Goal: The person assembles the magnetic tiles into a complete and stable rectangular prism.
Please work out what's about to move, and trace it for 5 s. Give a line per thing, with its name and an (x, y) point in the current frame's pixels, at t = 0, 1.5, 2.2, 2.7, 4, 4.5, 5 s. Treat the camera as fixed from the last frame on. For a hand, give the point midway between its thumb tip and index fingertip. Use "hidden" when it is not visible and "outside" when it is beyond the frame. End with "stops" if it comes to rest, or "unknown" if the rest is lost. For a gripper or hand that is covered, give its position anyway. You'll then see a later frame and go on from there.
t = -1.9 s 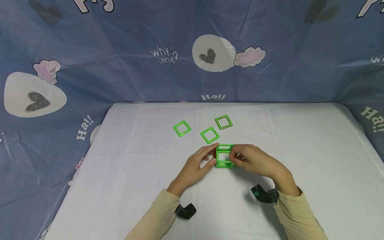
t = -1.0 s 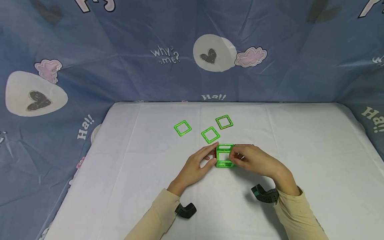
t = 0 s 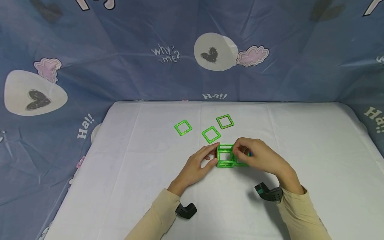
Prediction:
red and green square magnetic tile: (225, 121) (225, 121) (225, 121) (226, 121) (237, 118) (250, 124) (255, 131)
right hand: (231, 154) (237, 132) (226, 124) (227, 126) (240, 116) (254, 122) (261, 130)

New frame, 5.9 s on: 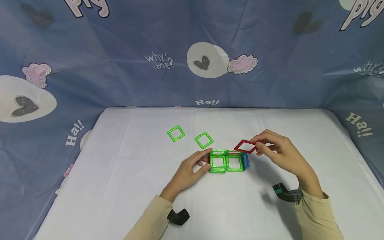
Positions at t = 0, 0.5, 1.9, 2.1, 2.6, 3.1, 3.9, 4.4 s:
red and green square magnetic tile: (246, 147) (246, 151) (240, 162) (239, 163) (239, 166) (238, 168) stops
right hand: (250, 145) (250, 149) (243, 157) (242, 159) (240, 162) (239, 164) stops

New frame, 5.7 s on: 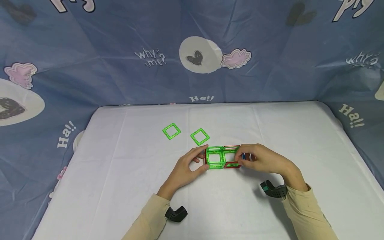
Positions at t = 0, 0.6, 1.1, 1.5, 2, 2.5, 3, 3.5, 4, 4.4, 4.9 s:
green square magnetic tile: (200, 137) (200, 137) (200, 137) (200, 137) (200, 137) (200, 136) (200, 137) (200, 132) (202, 131) (207, 134) (215, 140)
left hand: (204, 156) (204, 156) (203, 155) (198, 151) (193, 144) (197, 138) (196, 139) (197, 138) (198, 137) (203, 140) (209, 145)
right hand: (234, 163) (235, 156) (253, 153) (240, 164) stops

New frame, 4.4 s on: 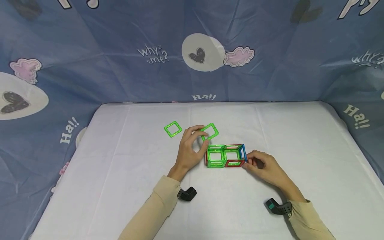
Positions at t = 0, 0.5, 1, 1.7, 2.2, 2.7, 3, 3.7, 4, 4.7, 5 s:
green square magnetic tile: (209, 132) (216, 138) (222, 142) (228, 146) (232, 147) (233, 148) (236, 150) stops
left hand: (204, 138) (210, 144) (216, 148) (222, 152) (225, 153) (228, 155) stops

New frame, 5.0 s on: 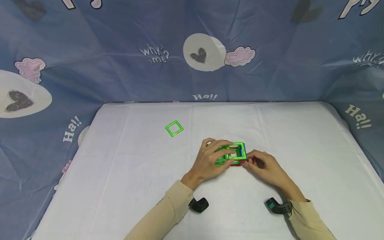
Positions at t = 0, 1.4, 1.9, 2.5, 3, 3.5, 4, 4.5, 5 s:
green square magnetic tile: (175, 128) (175, 128) (175, 129) (177, 128) (183, 127) (189, 129) (195, 133) (198, 134) (201, 136)
left hand: (230, 156) (172, 129) (171, 128) (174, 129) (179, 128) (185, 130) (191, 134) (193, 136) (197, 138)

